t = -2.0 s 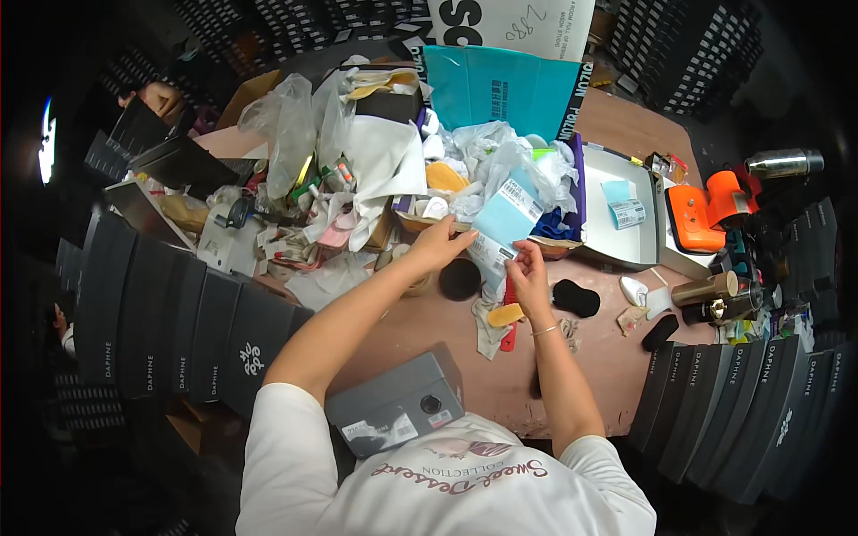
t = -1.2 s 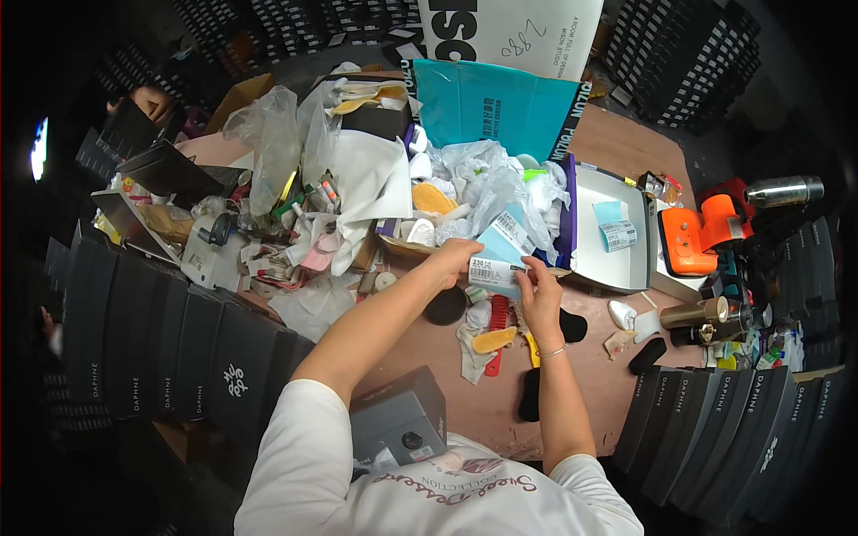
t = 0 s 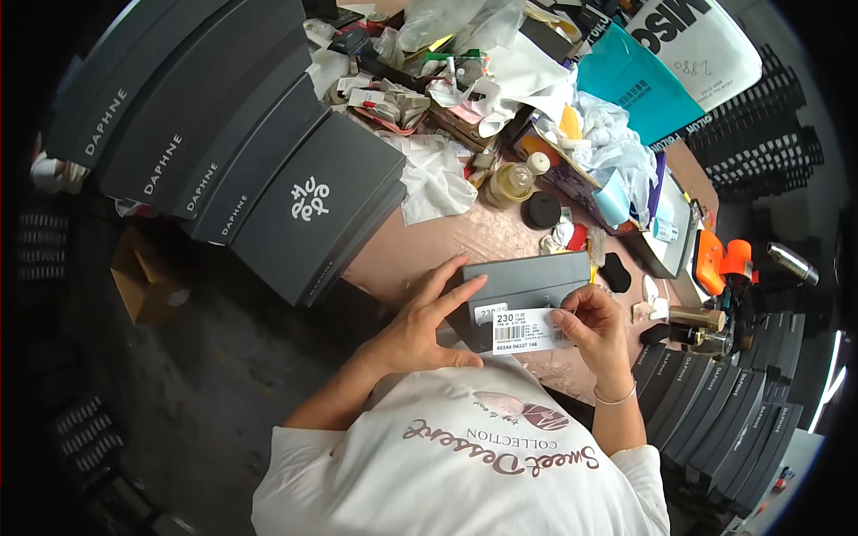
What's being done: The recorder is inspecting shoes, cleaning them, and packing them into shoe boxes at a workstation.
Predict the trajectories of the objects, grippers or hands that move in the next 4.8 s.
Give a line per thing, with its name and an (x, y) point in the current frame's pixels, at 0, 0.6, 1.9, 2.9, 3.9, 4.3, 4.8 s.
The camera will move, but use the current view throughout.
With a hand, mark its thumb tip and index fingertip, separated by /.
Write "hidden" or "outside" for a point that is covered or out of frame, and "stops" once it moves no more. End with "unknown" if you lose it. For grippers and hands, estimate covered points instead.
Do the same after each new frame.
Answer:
white barcode label: (531, 330) (512, 330) (502, 324) stops
left hand: (480, 369)/(483, 281) (487, 347)/(484, 286) (467, 331)/(466, 284) (465, 336)/(474, 285) (484, 347)/(482, 283) (464, 316)/(445, 253) (480, 326)/(455, 257)
right hand: (553, 315)/(564, 310) (537, 317)/(549, 312) (592, 309)/(615, 281) (550, 325)/(558, 306) (545, 337)/(550, 330) (599, 320)/(593, 313) (538, 321)/(547, 300)

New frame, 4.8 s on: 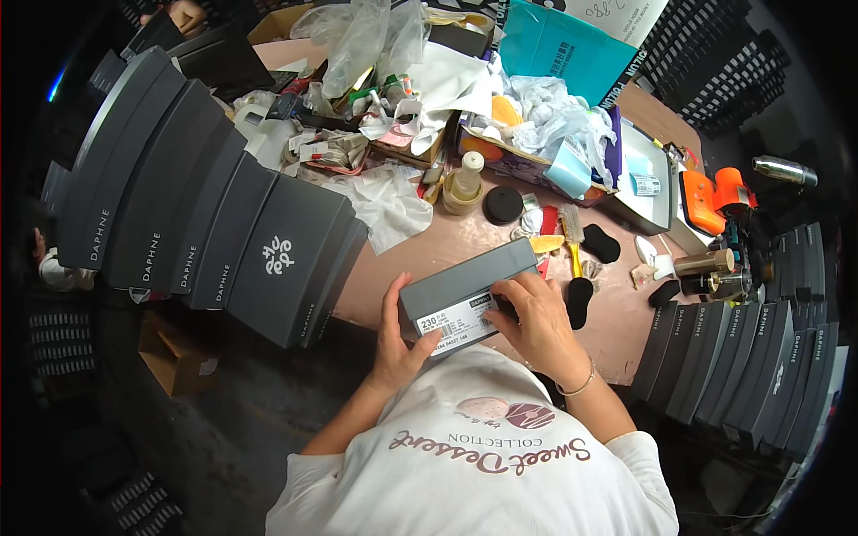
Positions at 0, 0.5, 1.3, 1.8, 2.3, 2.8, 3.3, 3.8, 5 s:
white barcode label: (459, 323) (460, 328) (458, 329) (462, 327) (461, 328) (462, 325) (458, 328) (464, 333) (453, 352)
left hand: (438, 333)/(403, 275) (434, 340)/(411, 279) (436, 344)/(414, 278) (437, 342)/(414, 279) (439, 345)/(416, 278) (438, 345)/(415, 279) (447, 360)/(424, 285) (447, 355)/(426, 285) (449, 356)/(439, 289)
right hand: (494, 316)/(496, 293) (491, 315)/(497, 300) (496, 305)/(499, 303) (505, 307)/(503, 295) (494, 300)/(497, 296) (501, 309)/(500, 287) (492, 316)/(492, 306) (479, 349)/(485, 327) (480, 385)/(472, 370)

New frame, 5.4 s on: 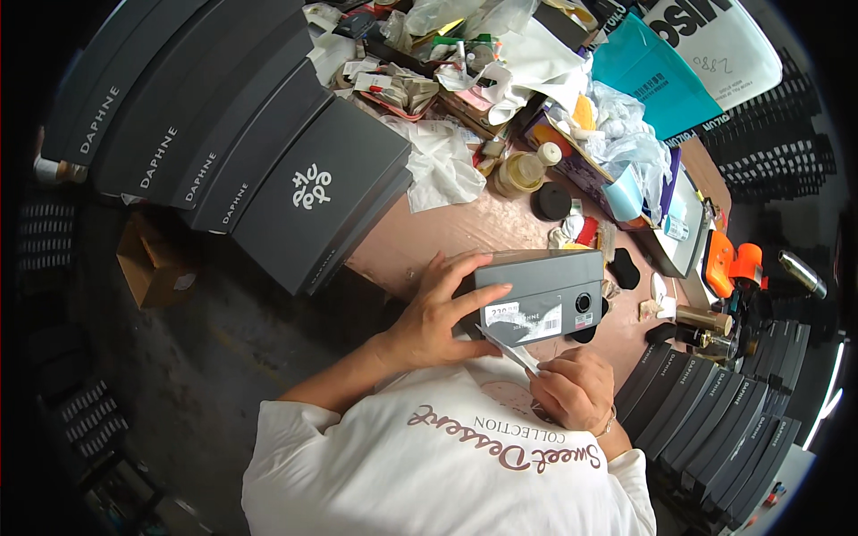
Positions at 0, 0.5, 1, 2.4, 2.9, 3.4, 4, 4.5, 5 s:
white barcode label: (511, 351) (511, 352) (516, 333) (507, 323) (508, 323) (506, 321) (509, 319) (493, 319) (479, 394)
gray shoe box base: (536, 311) (533, 311) (534, 305) (532, 303) (533, 299) (531, 297) (529, 304) (536, 303) (506, 385)
gray shoe box lid: (534, 267) (530, 270) (528, 269) (532, 264) (536, 260) (536, 259) (536, 261) (548, 264) (520, 307)
left hand: (495, 354)/(507, 289) (494, 357)/(500, 290) (503, 341)/(493, 264) (488, 327)/(488, 263) (485, 328)/(488, 261) (483, 327)/(487, 261) (479, 323)/(481, 259) (483, 315)/(484, 255) (433, 325)/(458, 303)
right hand: (530, 380)/(541, 372) (537, 365)/(556, 361) (547, 323)/(563, 319) (537, 315)/(555, 310) (544, 316)/(559, 309) (539, 310)/(552, 301) (561, 319)/(592, 290) (509, 344)/(530, 298) (567, 365)/(566, 318)

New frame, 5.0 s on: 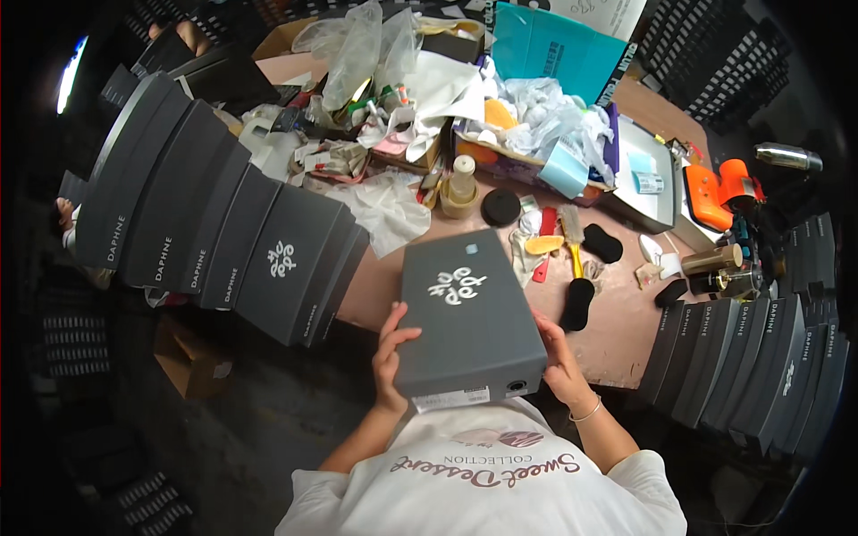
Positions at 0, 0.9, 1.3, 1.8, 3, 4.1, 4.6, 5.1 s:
gray shoe box base: (476, 385) (470, 307) stops
gray shoe box lid: (465, 308) (467, 305) (467, 305) (467, 305) (359, 249) (314, 234) stops
small pale blue sticker: (472, 249) (496, 262) (497, 259) (570, 414) hidden hidden hidden hidden
cream high-heeled shoe: hidden hidden hidden hidden (490, 296) (434, 338) (424, 343) (396, 249)
cream high-heeled shoe: hidden hidden hidden hidden (473, 264) (473, 264) (473, 264) (455, 298)
left hand: (391, 343)/(413, 321) (426, 363)/(442, 331) unknown
right hand: (535, 352)/(528, 308) (502, 284)/(518, 269) (504, 263)/(506, 263) (567, 414)/(569, 414) (464, 331)/(464, 332) (435, 342)/(456, 326) (446, 327)/(471, 290) (438, 335)/(461, 308)

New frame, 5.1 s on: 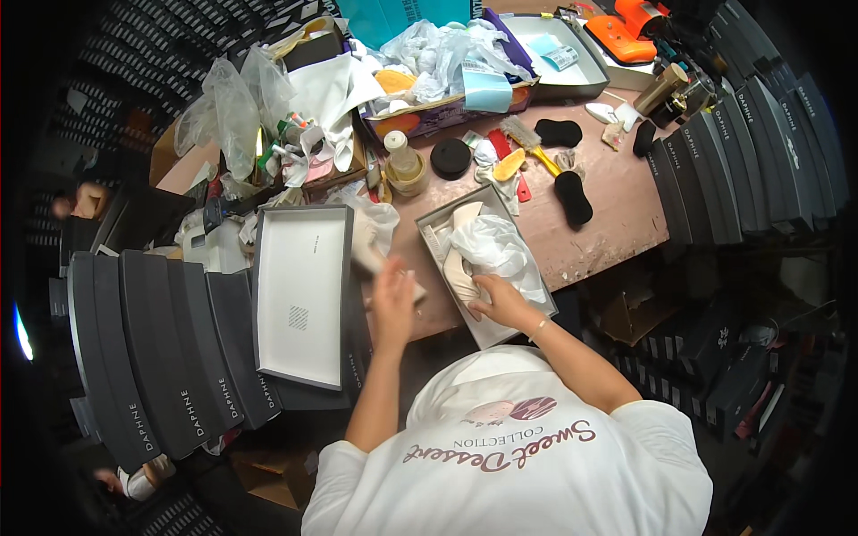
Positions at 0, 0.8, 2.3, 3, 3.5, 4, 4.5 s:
cream high-heeled shoe: (461, 265) (438, 295) (430, 318) (452, 306) (448, 307) (464, 310) (487, 285)
crumpled white paper wad: hidden hidden (475, 218) (449, 297) (451, 294) (461, 289) (472, 267)
left hand: (419, 278)/(404, 257) (430, 280)/(435, 256) (402, 305)/(437, 298) (441, 294)/(443, 280) (446, 297)/(442, 280) (467, 312)/(456, 288) (470, 294)/(441, 267)
right hand: (468, 308)/(472, 271) (505, 257)/(498, 236) (469, 236)/(469, 209) (457, 315)/(456, 285) (466, 313)/(469, 300) (467, 303)/(469, 282) (483, 257)/(476, 219)

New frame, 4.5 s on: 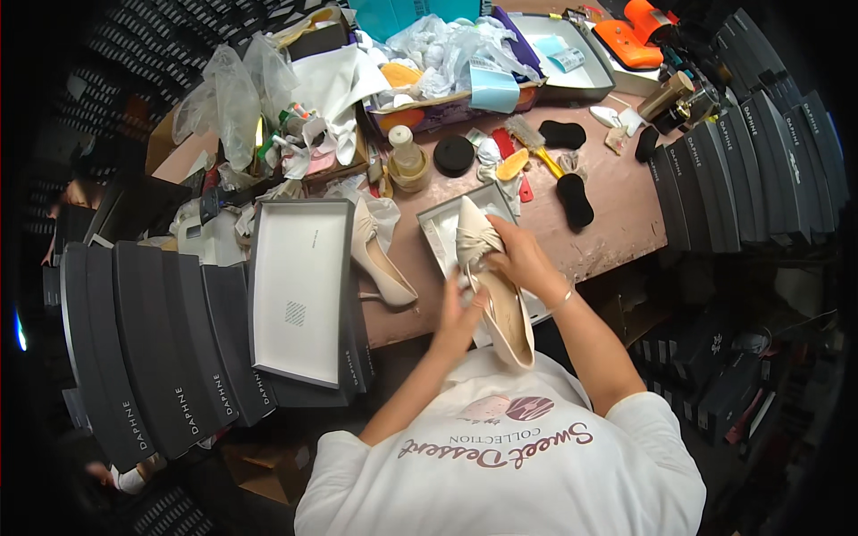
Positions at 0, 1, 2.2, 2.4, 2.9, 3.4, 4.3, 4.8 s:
cream high-heeled shoe: (379, 257) (382, 255) (479, 319) (473, 319) (476, 308) (450, 328) (440, 352) (445, 351)
cream high-heeled shoe: (493, 284) (496, 262) (488, 281) stops
crumpled white paper wad: (477, 265) (499, 259) hidden hidden hidden hidden hidden hidden
yellow rubber cleaning pad: (512, 165) (512, 165) (512, 165) (512, 165) (514, 167) (481, 268) hidden hidden
left hand: (475, 292)/(445, 264) (384, 264)/(348, 250) (470, 306)/(484, 309) (462, 283)/(474, 261) (469, 286)/(474, 268) (434, 280)/(456, 257) (413, 309)/(432, 280) (417, 308)/(442, 280)
right hand: (489, 256)/(484, 217) (504, 289)/(506, 275) (497, 271)/(489, 241) (483, 270)/(475, 243) (526, 167)/(515, 162) (483, 292)/(484, 279) (437, 353)/(441, 340) (442, 350)/(449, 345)

